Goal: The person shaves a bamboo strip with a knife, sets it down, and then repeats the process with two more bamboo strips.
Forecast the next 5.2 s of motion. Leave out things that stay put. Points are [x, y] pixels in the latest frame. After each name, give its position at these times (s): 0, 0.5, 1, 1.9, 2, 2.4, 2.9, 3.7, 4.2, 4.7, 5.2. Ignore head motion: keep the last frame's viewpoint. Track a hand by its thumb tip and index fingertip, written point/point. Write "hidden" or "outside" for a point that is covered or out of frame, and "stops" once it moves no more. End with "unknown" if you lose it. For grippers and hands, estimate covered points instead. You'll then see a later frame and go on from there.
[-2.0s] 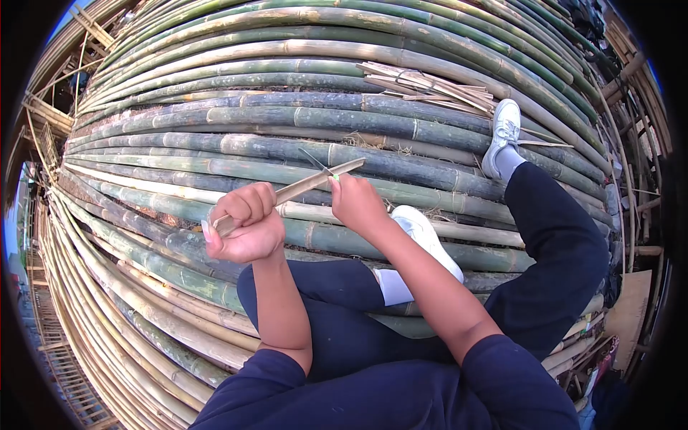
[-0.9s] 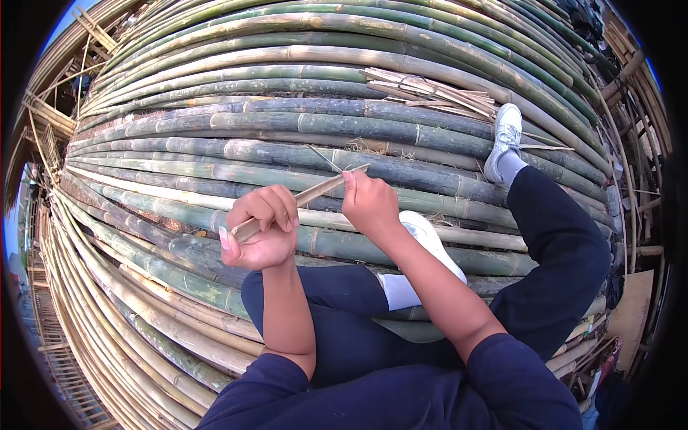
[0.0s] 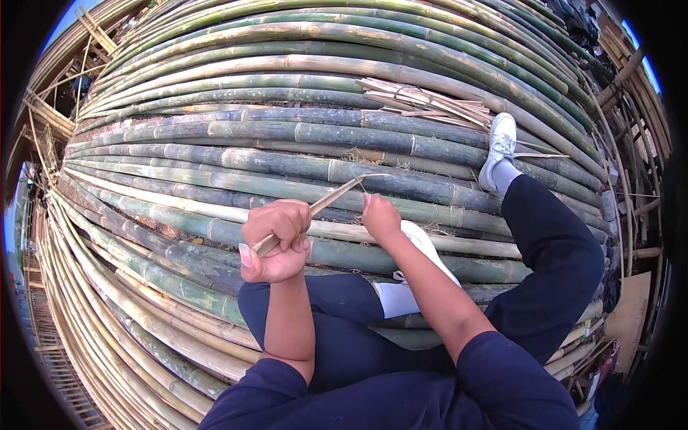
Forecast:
flat pale bamboo strip: [315, 209] [307, 206] [313, 203] [296, 198] [302, 200] [308, 212] [321, 212] [314, 209] [304, 213] [301, 215] [314, 194]
green-handled knife: [364, 191] [353, 188] [374, 193] [384, 181] [389, 182] [343, 178] [315, 212] [309, 213] [316, 205] [305, 207] [376, 183]
left hand: [242, 257]/[285, 247] [230, 249]/[274, 242] [241, 251]/[285, 243] [213, 237]/[258, 235] [219, 240]/[263, 236] [249, 261]/[263, 207] [252, 250]/[221, 188] [239, 250]/[268, 242] [226, 249]/[258, 242] [237, 257]/[259, 235] [266, 207]/[282, 175]
right hand: [364, 195]/[372, 206] [357, 190]/[364, 199] [375, 194]/[380, 206] [386, 182]/[392, 195] [390, 185]/[395, 198] [352, 178]/[355, 204] [326, 226]/[339, 232] [320, 218]/[331, 234] [319, 210]/[334, 223] [313, 219]/[331, 231] [388, 198]/[394, 204]

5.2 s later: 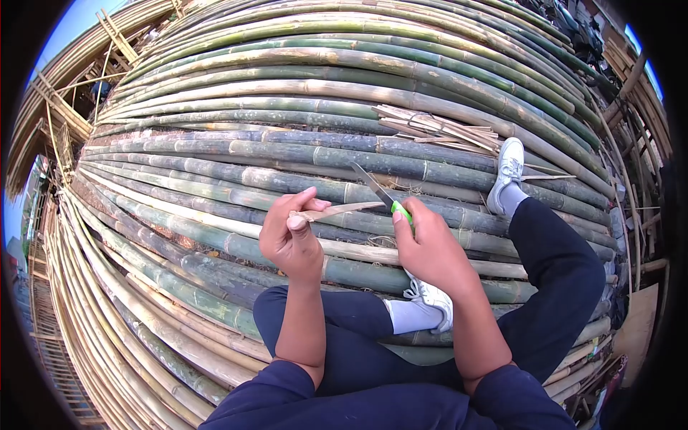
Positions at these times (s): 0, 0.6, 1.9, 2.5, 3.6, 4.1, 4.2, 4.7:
flat pale bamboo strip: [338, 210] [352, 211] [339, 222] [336, 230] [328, 236] [327, 233] [323, 231] [319, 232]
green-handled knife: [390, 203] [414, 201] [385, 216] [354, 218] [346, 227] [339, 230] [348, 224] [328, 232]
left hand: [298, 217]/[310, 193] [334, 206]/[324, 192] [265, 227]/[296, 236] [265, 248]/[299, 268] [259, 249]/[295, 265] [258, 247]/[289, 265] [250, 241]/[284, 259] [242, 247]/[273, 262]
right hand: [400, 216]/[406, 222] [419, 212]/[423, 232] [393, 221]/[399, 238] [359, 229]/[368, 247] [352, 238]/[366, 253] [344, 236]/[359, 254] [352, 230]/[366, 246] [329, 236]/[339, 251]

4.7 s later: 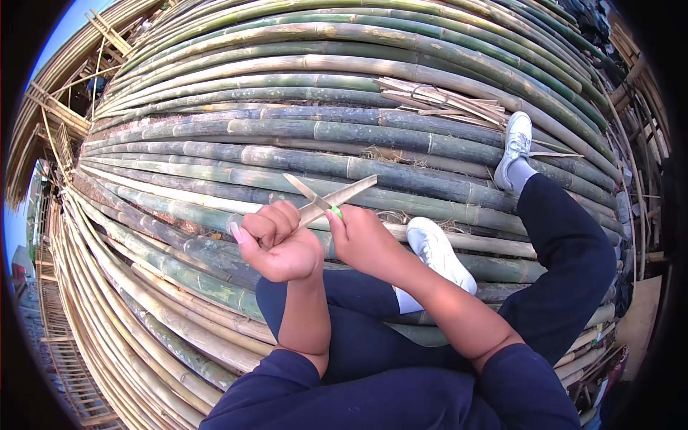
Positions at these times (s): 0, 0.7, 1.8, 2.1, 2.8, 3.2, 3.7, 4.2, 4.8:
green-handled knife: [328, 207] [346, 197] [340, 202] [348, 196] [348, 189] [343, 196] [351, 189] [364, 190] [366, 194]
left hand: [233, 228]/[268, 243] [238, 228]/[274, 242] [216, 218]/[251, 231] [225, 221]/[258, 236] [218, 211]/[249, 228] [232, 215]/[265, 231] [219, 210]/[250, 227] [232, 210]/[261, 227] [233, 212]/[265, 231]
right hand: [329, 212]/[340, 228] [350, 208]/[364, 221] [339, 207]/[350, 219] [347, 205]/[356, 216] [349, 194]/[358, 205] [343, 202]/[352, 213] [352, 195]/[360, 206] [366, 194]/[370, 207] [366, 199]/[373, 208]

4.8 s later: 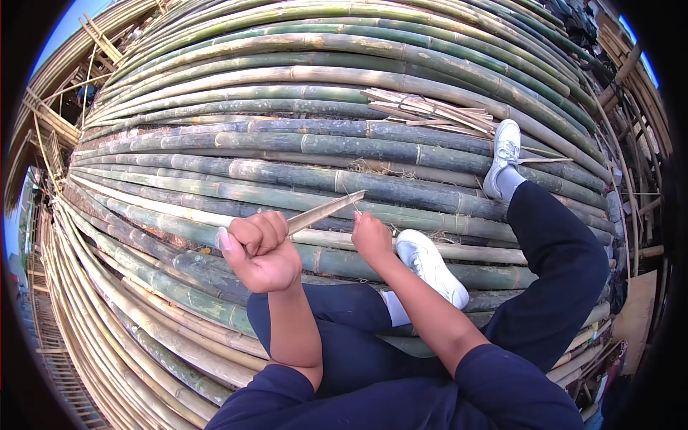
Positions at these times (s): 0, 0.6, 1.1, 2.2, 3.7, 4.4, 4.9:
flat pale bamboo strip: [302, 220] [307, 217] hidden [307, 216] [310, 218] [290, 217] [326, 222]
green-handled knife: [355, 209] [361, 209] [364, 214] [363, 208] [379, 204] [383, 201] [400, 162]
right hand: [355, 214]/[362, 223] [361, 214]/[367, 222] [360, 216]/[364, 226] [366, 212]/[373, 220] [378, 212]/[381, 217] [385, 204]/[386, 211] [407, 171]/[404, 187]

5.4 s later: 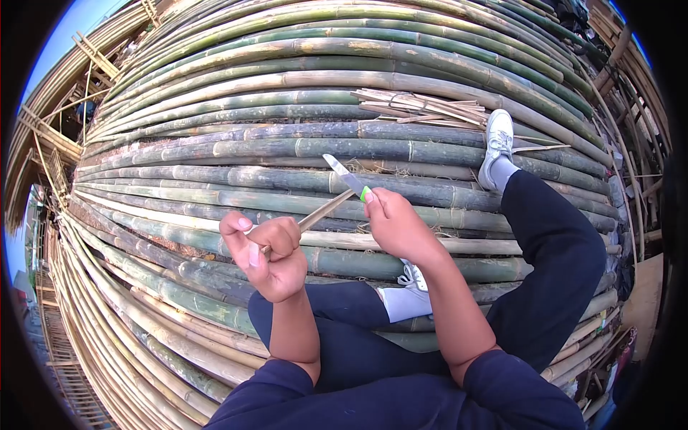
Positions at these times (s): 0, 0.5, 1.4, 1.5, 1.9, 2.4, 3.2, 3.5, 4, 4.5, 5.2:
flat pale bamboo strip: [310, 220] [302, 223] [296, 225] [296, 222] [293, 233] [290, 237] [288, 226] [292, 224] [296, 228] [290, 223] [288, 223]
green-handled knife: [361, 190] [314, 221] [301, 223] [293, 222] [283, 233] [287, 231] [306, 228] [305, 226] [325, 214] [323, 220] [334, 207]
left hand: [253, 248]/[251, 226] [256, 252]/[252, 236] [252, 250]/[253, 243] [245, 249]/[245, 241] [240, 261]/[239, 252] [235, 261]/[237, 255] [236, 255]/[239, 252] [238, 255]/[240, 251] [253, 260]/[260, 261] [237, 252]/[246, 253] [236, 249]/[246, 250]
right hand: [370, 196]/[373, 213] [321, 234]/[331, 241] [307, 237]/[319, 240] [300, 238]/[314, 239] [294, 249]/[309, 246] [310, 253]/[314, 246] [309, 244]/[323, 247] [313, 239]/[325, 241] [327, 229]/[338, 233] [325, 230]/[336, 235] [336, 217]/[346, 221]

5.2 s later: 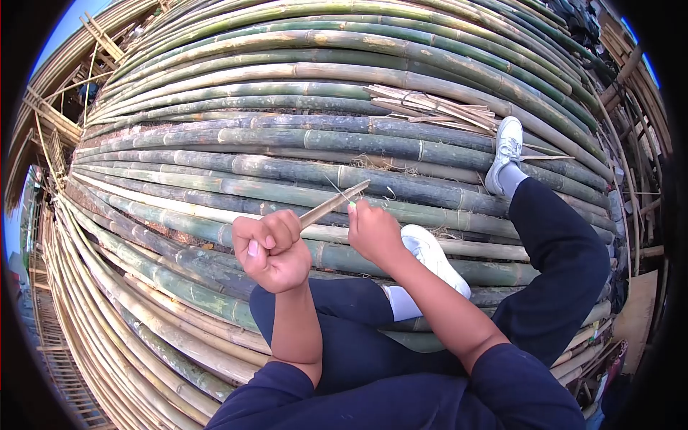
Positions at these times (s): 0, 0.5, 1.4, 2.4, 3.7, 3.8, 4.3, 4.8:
flat pale bamboo strip: [315, 214] hidden hidden [302, 205] [297, 212] [299, 212] [312, 216] [322, 215]
green-handled knife: [349, 201] [366, 206] [356, 198] [366, 185] [340, 193] [348, 193] [360, 199] [365, 202]
right hand: [351, 212]/[360, 216] [362, 214]/[369, 220] [358, 201]/[363, 212] [369, 195]/[376, 212] [345, 196]/[355, 206] [348, 198]/[358, 208] [355, 203]/[365, 211] [363, 207]/[371, 217]

